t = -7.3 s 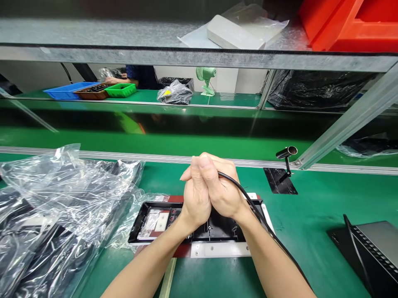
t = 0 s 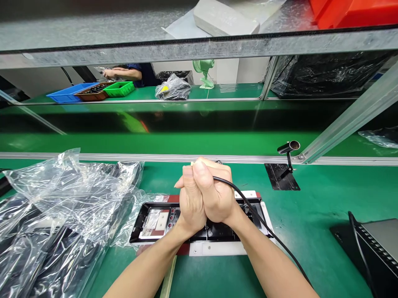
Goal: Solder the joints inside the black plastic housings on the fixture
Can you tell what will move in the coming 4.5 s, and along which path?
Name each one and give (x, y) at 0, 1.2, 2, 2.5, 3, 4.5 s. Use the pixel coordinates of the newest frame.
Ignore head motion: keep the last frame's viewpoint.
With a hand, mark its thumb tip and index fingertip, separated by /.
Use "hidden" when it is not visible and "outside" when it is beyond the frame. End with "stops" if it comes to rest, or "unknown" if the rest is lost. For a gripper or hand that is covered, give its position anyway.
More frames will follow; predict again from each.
soldering iron with yellow handle: (208, 189) (206, 189) (206, 189) (204, 191) (191, 200) (192, 203)
right hand: (197, 164)/(175, 188) (195, 165)/(175, 189) (197, 166)/(176, 188) (195, 167)/(172, 191) (196, 170)/(170, 175) (208, 169)/(200, 199)

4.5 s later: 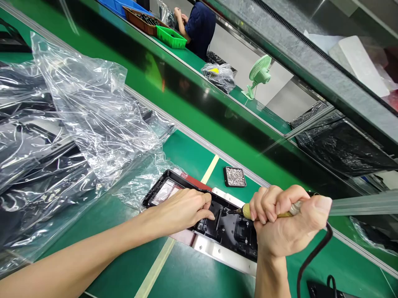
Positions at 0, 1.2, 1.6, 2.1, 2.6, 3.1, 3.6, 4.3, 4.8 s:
right hand: (318, 194)/(285, 215) (321, 197)/(280, 216) (331, 199)/(281, 216) (330, 198)/(281, 216) (326, 198)/(280, 217) (326, 197)/(280, 217) (321, 196)/(278, 216) (327, 196)/(277, 215) (329, 197)/(277, 214)

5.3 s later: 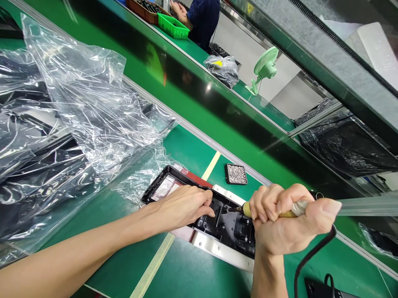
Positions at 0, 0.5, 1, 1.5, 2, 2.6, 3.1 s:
soldering iron with yellow handle: (264, 210) (265, 210) (265, 209) (265, 210) (266, 210) (269, 213) (273, 213)
right hand: (340, 200)/(283, 214) (351, 205)/(284, 215) (360, 208)/(285, 215) (340, 198)/(284, 215) (331, 194)/(284, 215) (327, 191)/(285, 213) (327, 192)/(289, 215)

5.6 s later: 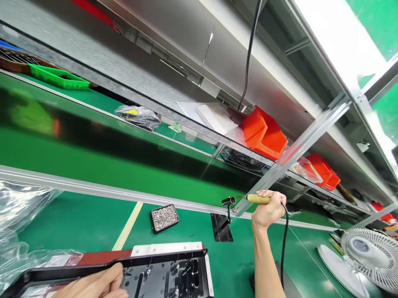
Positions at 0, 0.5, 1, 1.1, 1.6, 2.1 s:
soldering iron with yellow handle: (257, 199) (237, 201) stops
black plastic housing: (127, 280) (127, 280) outside (125, 294) outside outside
right hand: (276, 195)/(269, 198) (245, 201)/(243, 199) (186, 268)/(187, 261) (190, 266)/(188, 265) (204, 280)/(203, 287) (211, 290)/outside

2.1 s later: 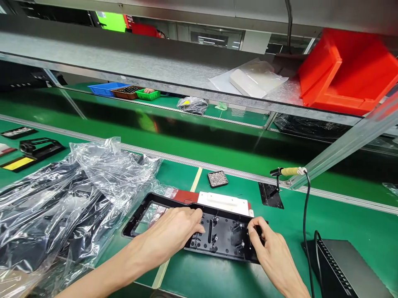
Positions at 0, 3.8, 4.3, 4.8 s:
black plastic housing: (198, 229) hidden (236, 144) (236, 144)
clear plastic bag: (115, 168) hidden (244, 150) (244, 150)
black plastic housing: hidden (136, 179) (124, 194) (120, 211)
clear plastic bag: hidden (140, 174) (129, 188) (138, 202)
left hand: (203, 224)/(190, 232) (140, 182)/(145, 176) (125, 206)/(125, 195) (104, 236)/(119, 212)

